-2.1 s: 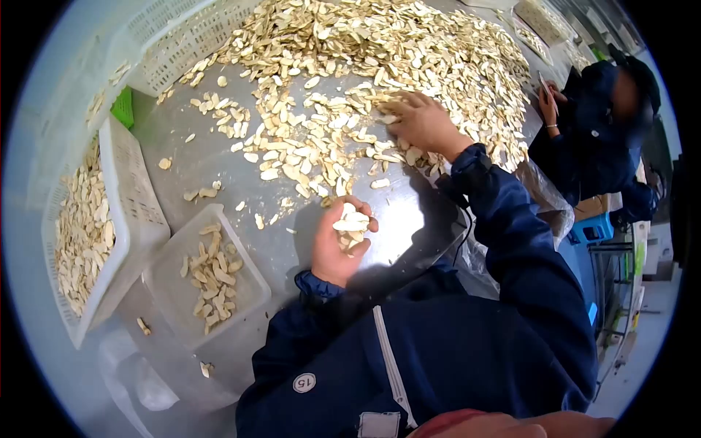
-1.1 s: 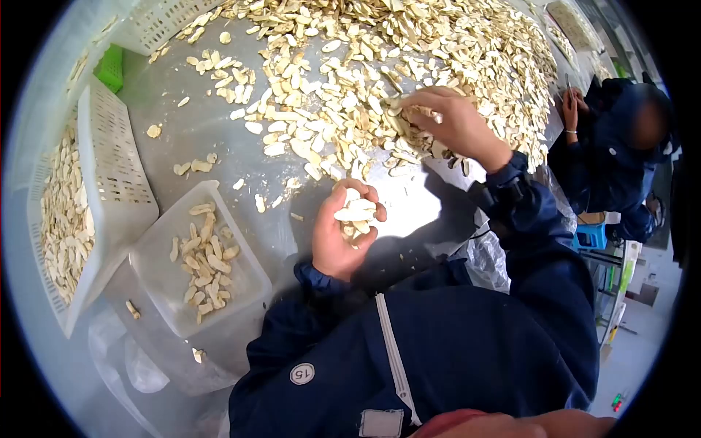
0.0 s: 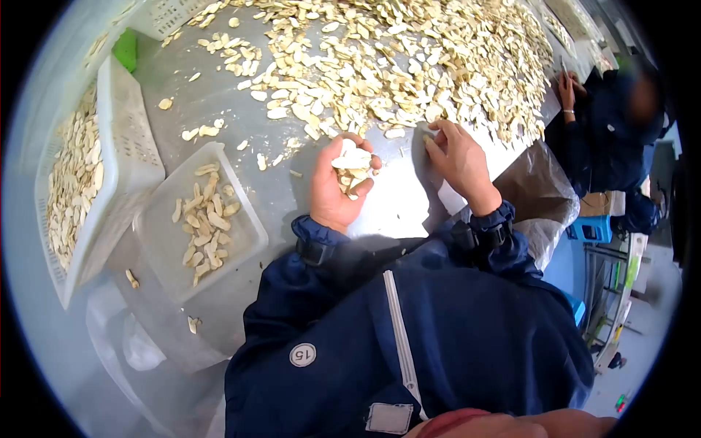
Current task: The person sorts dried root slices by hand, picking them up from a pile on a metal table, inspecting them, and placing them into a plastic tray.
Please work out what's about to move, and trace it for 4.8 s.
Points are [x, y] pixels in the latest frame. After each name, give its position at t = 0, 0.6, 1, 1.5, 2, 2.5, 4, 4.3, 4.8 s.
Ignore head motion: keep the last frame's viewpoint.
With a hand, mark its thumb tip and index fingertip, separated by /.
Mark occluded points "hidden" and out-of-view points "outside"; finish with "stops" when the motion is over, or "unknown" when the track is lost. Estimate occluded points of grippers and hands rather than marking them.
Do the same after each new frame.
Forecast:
pile of dried root slices: [422, 53] [422, 53] [422, 53] [422, 53] [422, 53] [422, 53] [422, 53] [422, 53] [366, 22]
yellowish dried root slice: hidden hidden hidden hidden hidden hidden [338, 126] [273, 165] [226, 198]
left hand: [334, 140]/[353, 140] [323, 138]/[348, 137] [327, 142]/[350, 140] [32, 174]/[33, 171] [417, 199]/[424, 197] [382, 156]/[395, 160] [373, 149]/[387, 155] [375, 150]/[391, 154] [380, 151]/[393, 156]
right hand: [431, 142]/[433, 132] [312, 139]/[296, 92] [418, 187]/[413, 169] [426, 190]/[424, 173] [429, 191]/[425, 180] [381, 104]/[374, 94] [345, 123]/[334, 115] [277, 156]/[266, 144] [361, 83]/[354, 78]

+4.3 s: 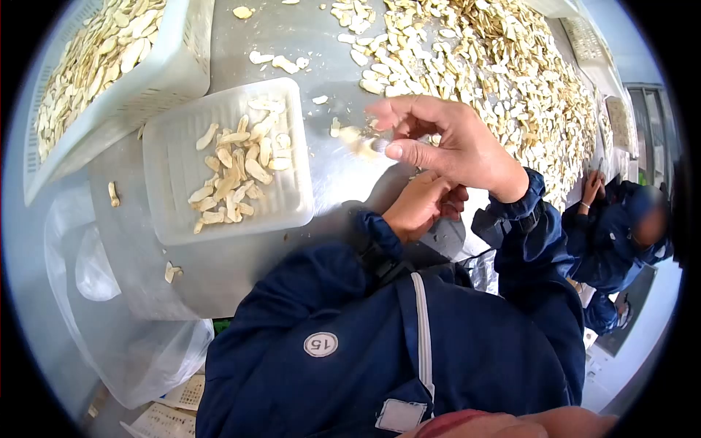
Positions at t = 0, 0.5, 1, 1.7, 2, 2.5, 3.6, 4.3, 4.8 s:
pile of dried root slices: [498, 71] [504, 66] [536, 114] stops
yellowish dried root slice: [356, 140] [284, 150] [284, 150] [284, 150] [284, 150] [284, 150] [284, 150] hidden hidden
small dried root slice: hidden hidden [440, 57] [344, 52] hidden hidden hidden hidden hidden
left hand: [453, 174]/[466, 184] [459, 177]/[467, 188] [447, 166]/[455, 172] [440, 162]/[449, 167] [441, 165]/[448, 170] [445, 167]/[452, 173] [446, 166]/[456, 174] [463, 181]/[475, 188] [475, 233]/[474, 237]
right hand: [394, 142]/[383, 120] [469, 107]/[464, 98] [441, 57]/[431, 60] [359, 43]/[347, 33] [396, 51]/[384, 30] [417, 85]/[412, 78] [458, 110]/[458, 101] [491, 173]/[482, 162] [469, 180]/[468, 169]

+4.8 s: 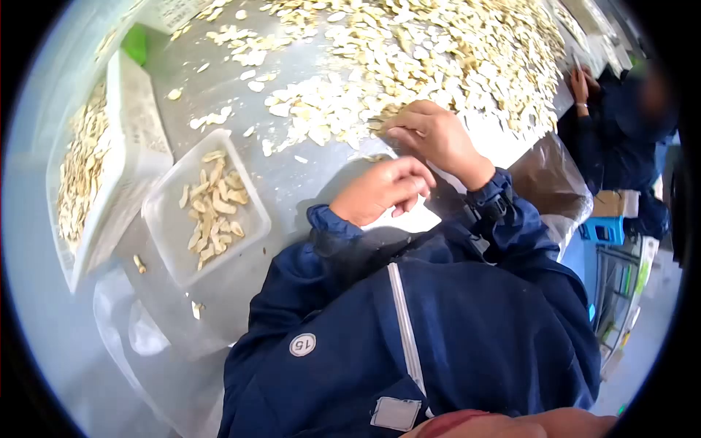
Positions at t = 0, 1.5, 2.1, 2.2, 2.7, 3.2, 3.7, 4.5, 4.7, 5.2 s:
left hand: [424, 182]/[431, 187] [429, 132]/[435, 134] stops
right hand: [396, 133]/[392, 124] [483, 110]/[479, 97] [432, 86]/[429, 79] [424, 81]/[415, 74] [398, 64]/[394, 56] [413, 99]/[401, 74] [477, 127]/[478, 110] [511, 121]/[512, 113] [516, 110]/[515, 101] [461, 85]/[460, 77]

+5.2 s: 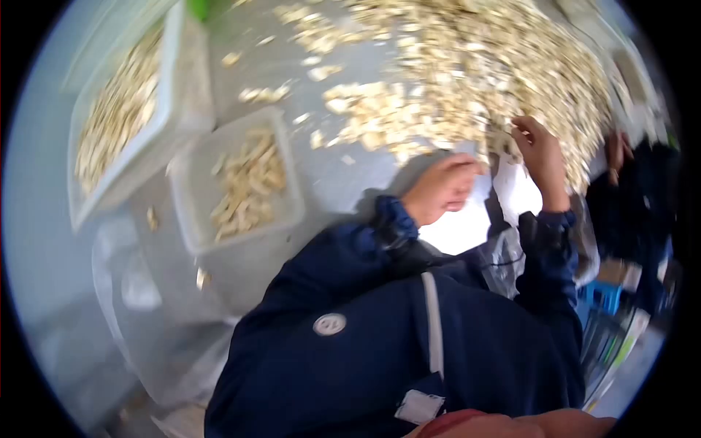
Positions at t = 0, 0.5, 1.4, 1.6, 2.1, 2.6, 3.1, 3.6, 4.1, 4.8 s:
left hand: [475, 169]/[480, 174] [477, 166]/[480, 174] [475, 165]/[482, 174] [482, 180]/[486, 188] [486, 190]/[488, 196] [486, 187]/[488, 194] [485, 187]/[487, 192] [485, 185]/[487, 190] [484, 182]/[487, 189] [482, 179]/[486, 186]
right hand: [514, 130]/[515, 122] [496, 135]/[493, 120] [410, 99]/[398, 72] [457, 132]/[447, 107] [539, 174]/[540, 162] [536, 158]/[536, 146] [503, 122]/[504, 110] [486, 147]/[485, 130] [535, 130]/[540, 111] [513, 139]/[511, 124]

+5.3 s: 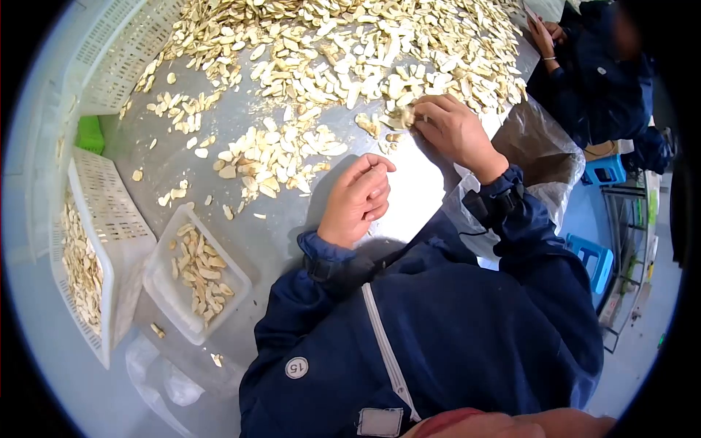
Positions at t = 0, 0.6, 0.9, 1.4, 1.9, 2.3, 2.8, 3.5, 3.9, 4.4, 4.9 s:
left hand: [382, 168]/[391, 170] [381, 167]/[391, 170] [381, 166]/[391, 168] [377, 162]/[392, 170] [363, 150]/[390, 157] [378, 173]/[387, 161] [382, 172]/[391, 164] [382, 171]/[390, 166] [382, 171]/[391, 165] [382, 171]/[391, 167] [378, 165]/[391, 165]
right hand: [422, 123]/[417, 111] [418, 88]/[416, 74] [438, 85]/[436, 70] [399, 124]/[398, 113] [396, 147]/[387, 132] [419, 94]/[417, 89] [498, 100]/[502, 84] [457, 96]/[456, 86] [477, 104]/[471, 91] [437, 109]/[433, 87] [425, 119]/[421, 91]

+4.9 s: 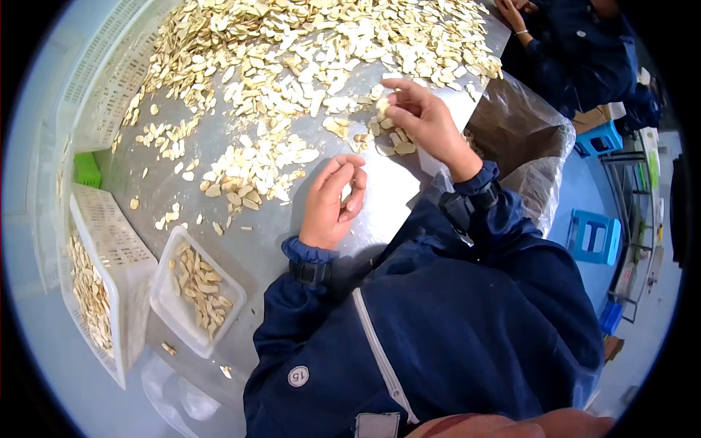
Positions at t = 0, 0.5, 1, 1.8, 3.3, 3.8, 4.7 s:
oval dried root slice: [383, 106] [355, 164] hidden hidden hidden hidden hidden
left hand: [345, 165]/[359, 163] [344, 163]/[354, 149] [348, 166]/[354, 151] [324, 159]/[338, 160] [322, 154]/[345, 153] [328, 161]/[332, 167] [342, 172]/[346, 160]
right hand: [388, 113]/[381, 85] [366, 167]/[350, 147] [462, 69]/[460, 64] [412, 125]/[405, 115] [364, 149]/[356, 134] [459, 98]/[454, 88] [396, 75]/[392, 50]

